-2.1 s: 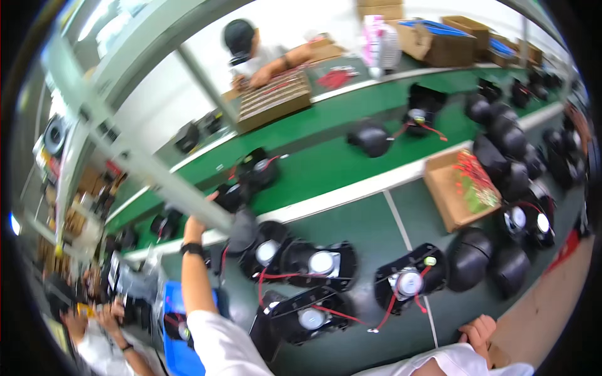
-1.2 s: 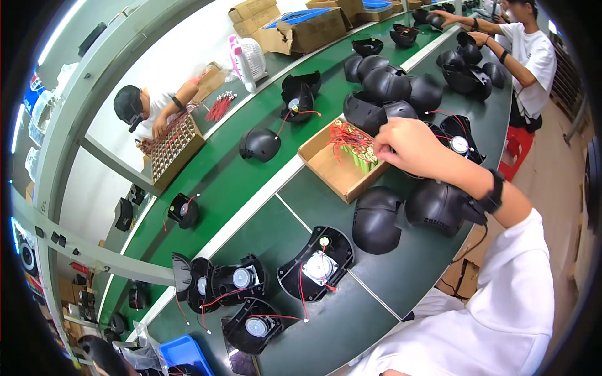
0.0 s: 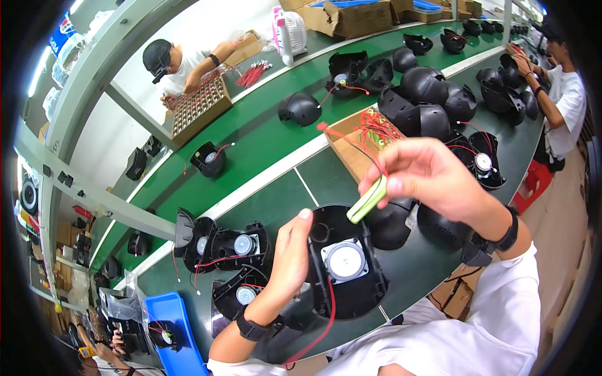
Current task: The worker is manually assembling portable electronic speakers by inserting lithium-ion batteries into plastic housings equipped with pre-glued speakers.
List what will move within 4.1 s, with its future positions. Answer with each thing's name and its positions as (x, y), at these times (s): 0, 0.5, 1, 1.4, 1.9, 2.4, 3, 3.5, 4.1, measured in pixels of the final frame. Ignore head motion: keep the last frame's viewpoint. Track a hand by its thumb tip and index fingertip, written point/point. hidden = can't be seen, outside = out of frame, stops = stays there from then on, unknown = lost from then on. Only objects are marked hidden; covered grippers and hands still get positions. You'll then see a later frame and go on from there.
black speaker housing: (346, 262) (354, 264) (355, 260) (362, 264) (363, 270) (237, 276) hidden hidden hidden
bunch of black plastic covers: (362, 69) (362, 69) (362, 69) (362, 69) (362, 69) (362, 69) (386, 62) (428, 60) (507, 105)
green battery with red wire: (368, 200) (357, 238) (362, 258) (367, 268) (367, 269) (200, 264) hidden hidden hidden
left hand: (302, 207)/(321, 226) (333, 217)/(334, 220) (357, 241)/(345, 222) (360, 248)/(349, 227) (367, 257)/(351, 237) (181, 243)/(212, 239) (163, 270)/(159, 268) (170, 227)/(183, 225) (221, 148)/(239, 152)
right hand: (390, 186)/(378, 180) (369, 254)/(376, 232) (362, 279)/(386, 245) (374, 287)/(347, 218) (369, 282)/(351, 234) (409, 36)/(392, 15) (394, 69)/(382, 60) (435, 56)/(427, 46) (521, 113)/(508, 98)

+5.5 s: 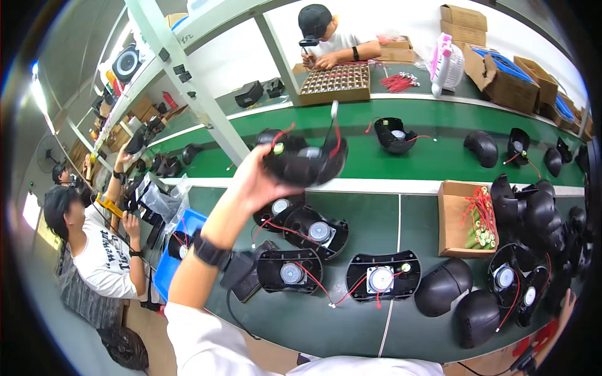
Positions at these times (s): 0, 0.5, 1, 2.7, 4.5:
black speaker housing: (305, 158) (304, 139) (337, 154) stops
black speaker housing: hidden hidden hidden (205, 148) (345, 292)
black domed plastic cover: (269, 139) (269, 139) (266, 140) (311, 150) (311, 150)
green battery with red wire: (278, 149) (287, 133) (324, 150) stops
left hand: (270, 144)/(290, 145) (289, 134)/(299, 136) (277, 132)/(280, 133) (199, 152)/(200, 152) (319, 316)/(326, 261)

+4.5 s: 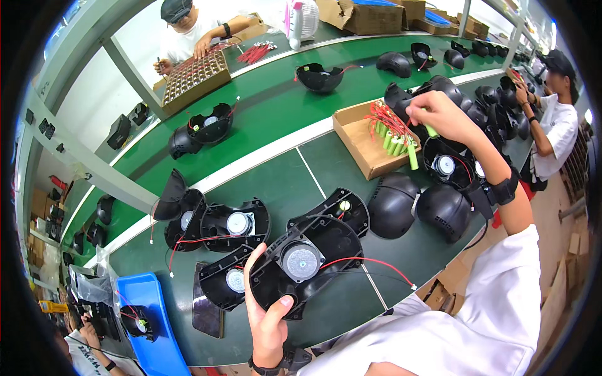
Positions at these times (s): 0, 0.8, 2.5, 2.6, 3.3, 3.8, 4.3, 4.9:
black speaker housing: (301, 263) (328, 243) (339, 223) (340, 223) (313, 235) (82, 247) (148, 168) (148, 168)
black domed plastic cover: (104, 207) (104, 207) (104, 207) (104, 207) (104, 207) (104, 207) (125, 197) hidden
green battery with red wire: (430, 130) (341, 267) hidden hidden (301, 283) hidden hidden hidden
left hand: (294, 302)/(261, 245) (350, 299)/(280, 228) (337, 269)/(274, 221) (339, 270)/(277, 220) (280, 290)/(246, 236) (75, 263)/(80, 250) (131, 187)/(134, 188) (131, 218)/(125, 223)
right hand: (410, 107)/(420, 118) (356, 273)/(345, 259) (346, 278)/(325, 268) (349, 277)/(326, 267) (434, 306)/(463, 256) (387, 281)/(386, 277) (393, 285)/(390, 278) (397, 289)/(398, 283)

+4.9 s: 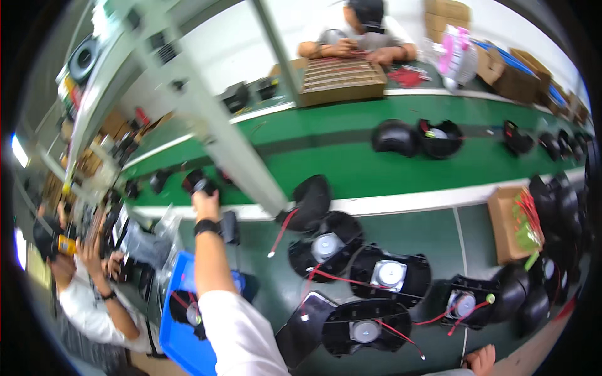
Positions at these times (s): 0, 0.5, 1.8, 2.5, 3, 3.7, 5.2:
black speaker housing: (199, 183) (91, 201) (483, 304) (499, 317) (489, 319) (456, 331) (177, 175)
green battery with red wire: hidden hidden (551, 289) (536, 292) (516, 297) (490, 323) hidden
left hand: (219, 190)/(208, 191) (107, 200)/(99, 196) (472, 330)/(459, 280) (487, 362)/(480, 307) (470, 359)/(471, 301) (412, 367)/(413, 291) (172, 181)/(173, 184)
right hand: (464, 364)/(469, 359) (528, 322)/(532, 318) (552, 301)/(563, 280) (532, 303)/(544, 291) (526, 320)/(560, 276) (488, 336)/(517, 251) (501, 328)/(514, 282)

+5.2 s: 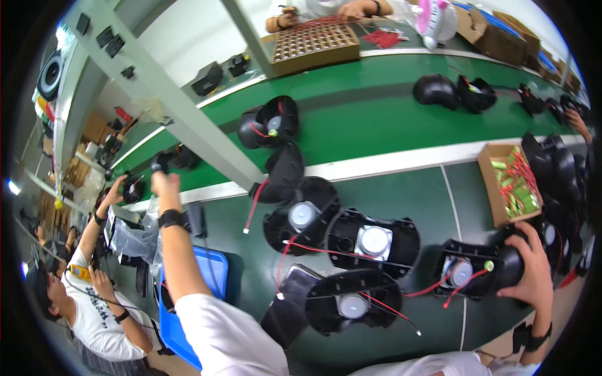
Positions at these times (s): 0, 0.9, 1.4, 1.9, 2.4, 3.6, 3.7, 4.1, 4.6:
black speaker housing: (466, 271) (466, 271) (466, 271) (466, 271) (462, 270) (409, 365) (405, 360) (429, 349) (485, 219)
black speaker housing: (353, 303) (353, 303) (353, 303) (353, 303) (353, 303) (353, 303) (353, 303) (353, 303) (365, 306)
black domed plastic cover: (508, 263) (557, 273) (576, 188) (572, 188) stops
left hand: (159, 169)/(161, 172) (447, 341)/(447, 283) (441, 309)/(439, 281) (437, 313)/(430, 285) (441, 274)/(433, 239) outside/(373, 311) (384, 375)/(386, 317) (377, 374)/(384, 332) (318, 316)/(301, 287)

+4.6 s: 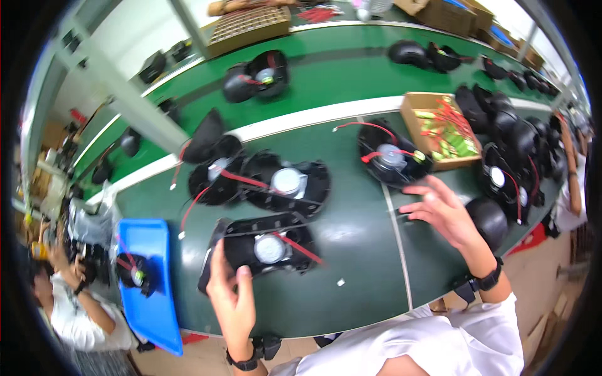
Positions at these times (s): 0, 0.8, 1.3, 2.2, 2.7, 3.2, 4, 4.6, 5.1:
black speaker housing: (268, 245) (372, 285) (383, 269) (393, 251) (399, 253) (368, 261) (362, 254) stops
black speaker housing: (286, 183) (286, 183) (286, 183) (286, 183) (286, 183) (286, 183) (287, 179) (246, 189) (264, 250)
green battery with red wire: hidden hidden (491, 147) (440, 237) (437, 238) (397, 254) (385, 268) stops
green battery with red wire: hidden hidden hidden hidden hidden hidden hidden (439, 219) (440, 236)
left hand: (245, 270)/(225, 242) (319, 303)/(332, 258) (331, 297)/(339, 242) (356, 295)/(339, 257) (349, 299)/(334, 253) (331, 275)/(315, 226) (252, 201)/(253, 184) (208, 239)/(186, 200) (238, 310)/(206, 249)
right hand: (429, 195)/(422, 172) (455, 143)/(449, 134) (481, 152)/(471, 143) (414, 257)/(431, 240) (416, 265)/(411, 209) (393, 266)/(392, 238) (457, 137)/(455, 137) (445, 207)/(438, 195) (441, 244)/(438, 225)

